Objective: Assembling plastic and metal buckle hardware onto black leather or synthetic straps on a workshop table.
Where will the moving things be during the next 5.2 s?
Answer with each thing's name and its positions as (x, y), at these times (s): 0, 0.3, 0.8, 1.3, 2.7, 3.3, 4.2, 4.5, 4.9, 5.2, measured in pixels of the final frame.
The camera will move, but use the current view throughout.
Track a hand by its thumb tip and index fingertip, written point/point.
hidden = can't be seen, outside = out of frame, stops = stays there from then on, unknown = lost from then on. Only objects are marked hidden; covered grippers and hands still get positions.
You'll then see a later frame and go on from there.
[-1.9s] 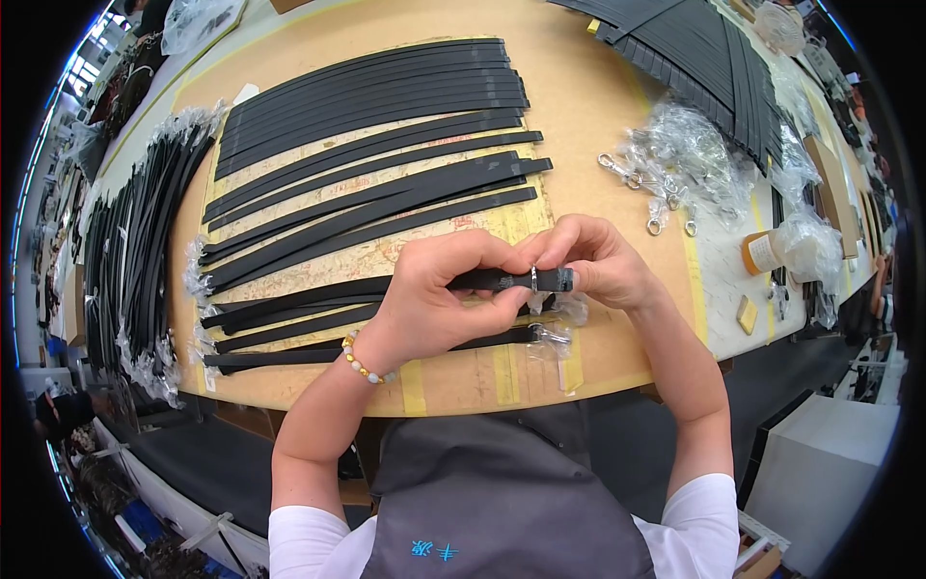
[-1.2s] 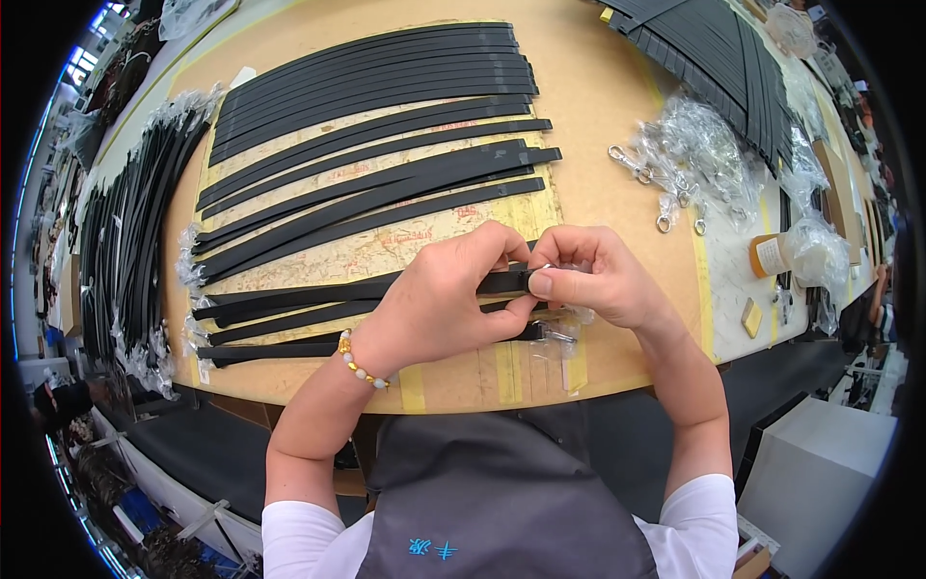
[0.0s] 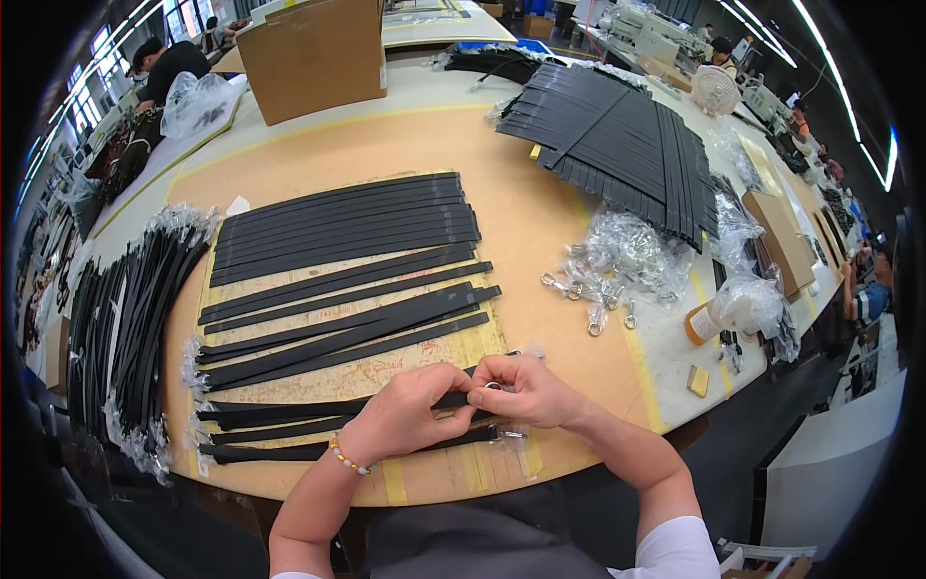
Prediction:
black strap: (344, 407) (342, 409) (350, 419) (360, 419) (366, 401) stops
black strap: (352, 337) (352, 337) (352, 337) (352, 337) (348, 333) (347, 338) (368, 389) stops
metal clasp in plastic wrap: (493, 386) (491, 376) (487, 381) (498, 372) (532, 350) (532, 350) hidden hidden hidden hidden
metal clasp in plastic wrap: hidden hidden hidden hidden (543, 289) (526, 291) (516, 350) (497, 362) (502, 372) (510, 374)
left hand: (472, 408)/(467, 390) (472, 400)/(470, 387) (467, 403)/(462, 386) (477, 398)/(465, 384) (469, 301)/(458, 286) (472, 289)/(462, 280) (476, 374)/(475, 352) (482, 381)/(481, 361) (484, 385)/(487, 369) (488, 390)/(491, 378)
right hand: (472, 396)/(476, 398) (474, 389)/(477, 391) (467, 390)/(482, 403) (477, 386)/(492, 386) (552, 283)/(535, 285) (540, 290)/(532, 285) (530, 341)/(521, 330) (516, 353)/(503, 344) (520, 367)/(504, 356) (494, 387)/(489, 379)

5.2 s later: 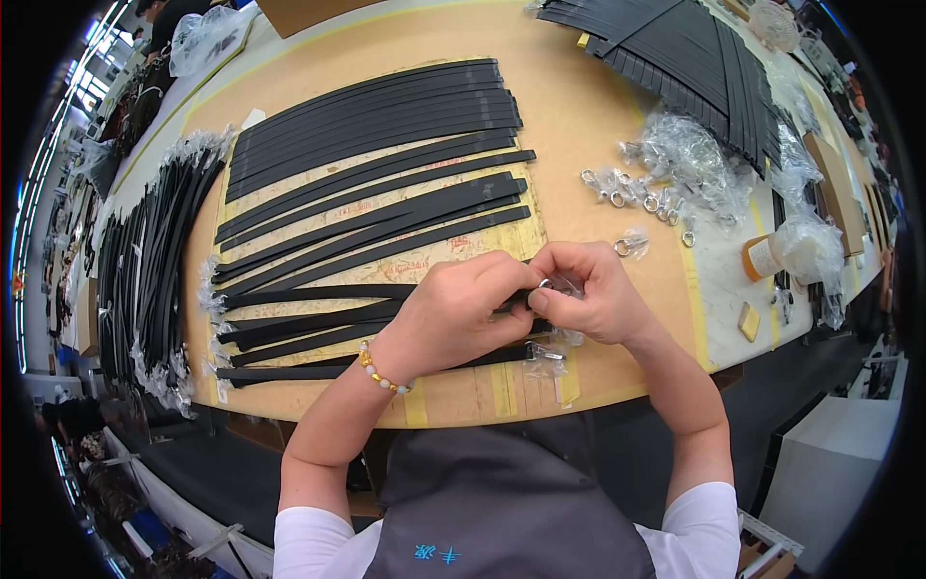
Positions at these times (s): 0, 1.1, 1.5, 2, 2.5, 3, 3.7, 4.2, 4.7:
black strap: (385, 291) (381, 298) (381, 298) (385, 300) (390, 296) (367, 305) stops
black strap: (373, 255) (373, 255) (373, 255) (373, 255) (373, 255) (373, 255) (381, 268) (369, 292) (348, 287)
metal clasp in plastic wrap: (551, 285) (554, 280) (555, 279) (549, 278) (536, 284) (581, 256) hidden hidden hidden
metal clasp in plastic wrap: (631, 243) (631, 243) (631, 243) (631, 243) (631, 243) (631, 243) (563, 227) (536, 278) (528, 279)
left hand: (524, 302)/(529, 288) (516, 302)/(511, 280) (517, 296)/(521, 271) (491, 301)/(517, 254) (521, 301)/(500, 305) (487, 250)/(483, 242) (494, 246)/(491, 233) (514, 295)/(512, 272) (515, 295)/(512, 278)
right hand: (533, 300)/(527, 290) (529, 288)/(536, 295) (526, 287)/(533, 288) (533, 282)/(535, 290) (529, 289)/(531, 292) (630, 241)/(623, 216) (566, 242)/(564, 220) (551, 276)/(535, 255) (543, 281)/(532, 261)

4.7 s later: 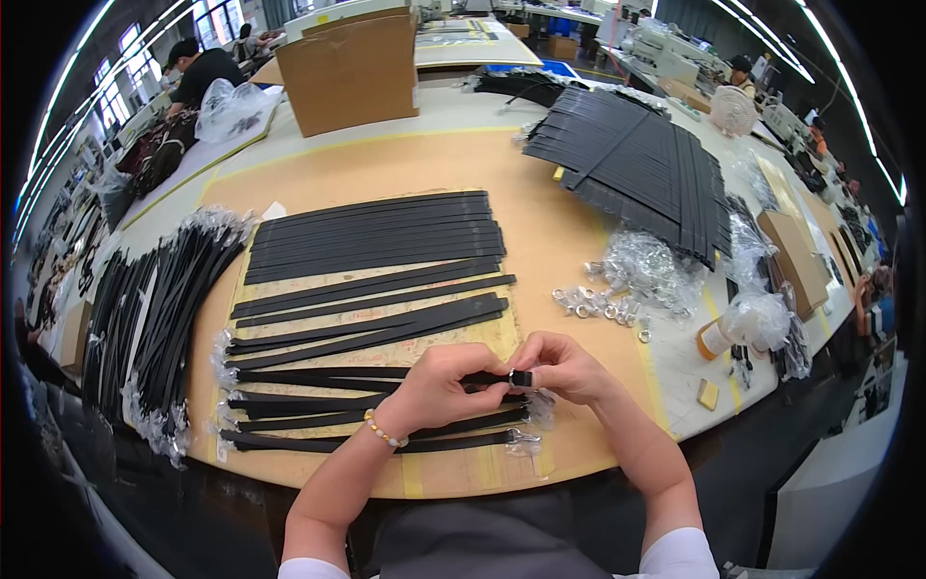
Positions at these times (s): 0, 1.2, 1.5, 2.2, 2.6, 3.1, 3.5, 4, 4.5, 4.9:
black strap: (379, 372) (399, 376) (400, 379) (398, 377) (400, 379) (404, 379) (409, 382) (398, 385) stops
black strap: (366, 340) (366, 340) (366, 340) (366, 340) (366, 340) (366, 340) (366, 340) (379, 334) (381, 339) (386, 355)
metal clasp in plastic wrap: (515, 376) (529, 374) (528, 376) (527, 376) (530, 381) (534, 380) (555, 361) stops
metal clasp in plastic wrap: hidden (564, 301) (564, 301) (564, 301) (564, 301) (564, 301) (564, 301) (556, 319) (543, 323) (539, 331)
left hand: (506, 387)/(503, 375) (503, 390)/(502, 371) (504, 392)/(500, 374) (501, 390)/(502, 374) (503, 394)/(510, 370) (499, 396)/(512, 369) (503, 384)/(509, 375) (476, 331)/(471, 311) (473, 329)/(464, 319) (485, 343)/(485, 318)
right hand: (527, 378)/(518, 363) (519, 379)/(517, 380) (517, 381)/(517, 383) (511, 384)/(514, 385) (506, 384)/(506, 386) (511, 390)/(508, 392) (544, 334)/(548, 332) (560, 319)/(566, 312) (552, 317)/(551, 313) (549, 334)/(561, 329)

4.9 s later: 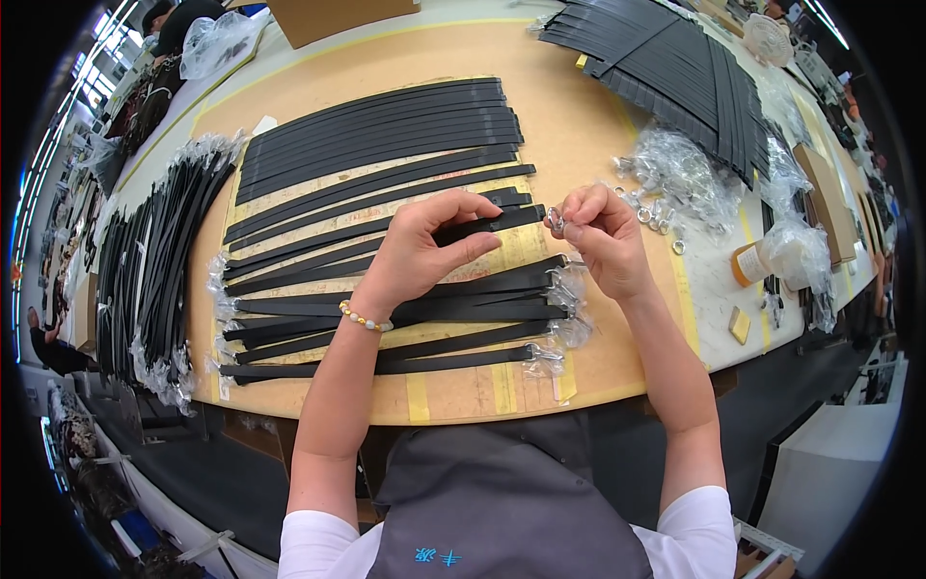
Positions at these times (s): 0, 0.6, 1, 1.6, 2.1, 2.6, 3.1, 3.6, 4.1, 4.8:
black strap: (379, 262) (390, 279) (392, 285) (391, 277) (390, 286) (388, 290) (387, 291) (388, 293) (388, 290) (388, 280)
metal clasp in plastic wrap: (557, 221) (554, 241) (533, 263) (539, 280) (548, 270) (547, 268) (549, 270) (550, 278) (551, 279) (566, 252)
left hand: (491, 239)/(490, 210) (504, 268)/(504, 240) (518, 275)/(514, 252) (520, 292)/(520, 273) (520, 291)/(516, 269) (514, 291)/(511, 268) (515, 290)/(511, 269) (517, 297)/(517, 270) (504, 299)/(521, 270) (482, 226)/(480, 215)
right hand: (567, 229)/(582, 224) (560, 253)/(579, 237) (551, 270)/(565, 251) (555, 274)/(542, 264) (526, 279)/(525, 277) (527, 272)/(527, 279) (524, 275)/(528, 281) (522, 283)/(528, 286) (522, 292)/(522, 296) (617, 195)/(602, 184)

